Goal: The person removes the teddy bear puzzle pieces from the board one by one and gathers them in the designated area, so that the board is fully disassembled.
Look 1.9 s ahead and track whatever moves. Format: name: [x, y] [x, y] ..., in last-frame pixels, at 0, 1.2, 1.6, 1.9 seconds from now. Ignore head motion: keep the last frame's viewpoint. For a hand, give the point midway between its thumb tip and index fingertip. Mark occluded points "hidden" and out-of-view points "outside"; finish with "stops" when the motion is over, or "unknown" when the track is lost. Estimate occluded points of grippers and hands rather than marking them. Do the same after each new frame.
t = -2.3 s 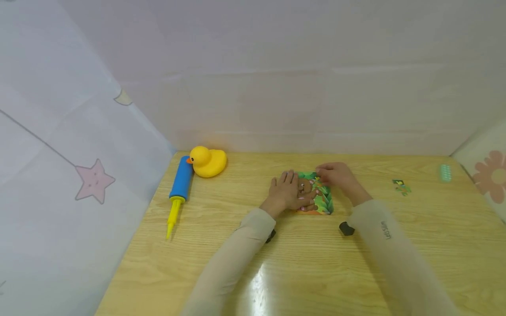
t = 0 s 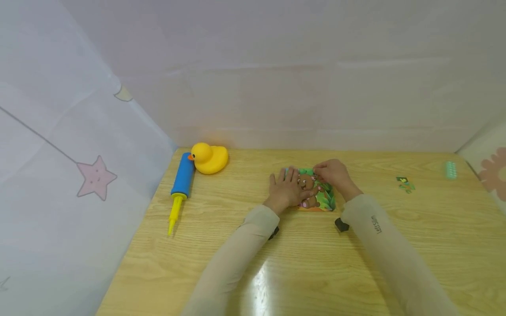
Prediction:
green and brown puzzle piece with bear's head: [308, 174] [309, 174] [314, 170] [320, 169]
right hand: [307, 170] [309, 170] [314, 166] [321, 164]

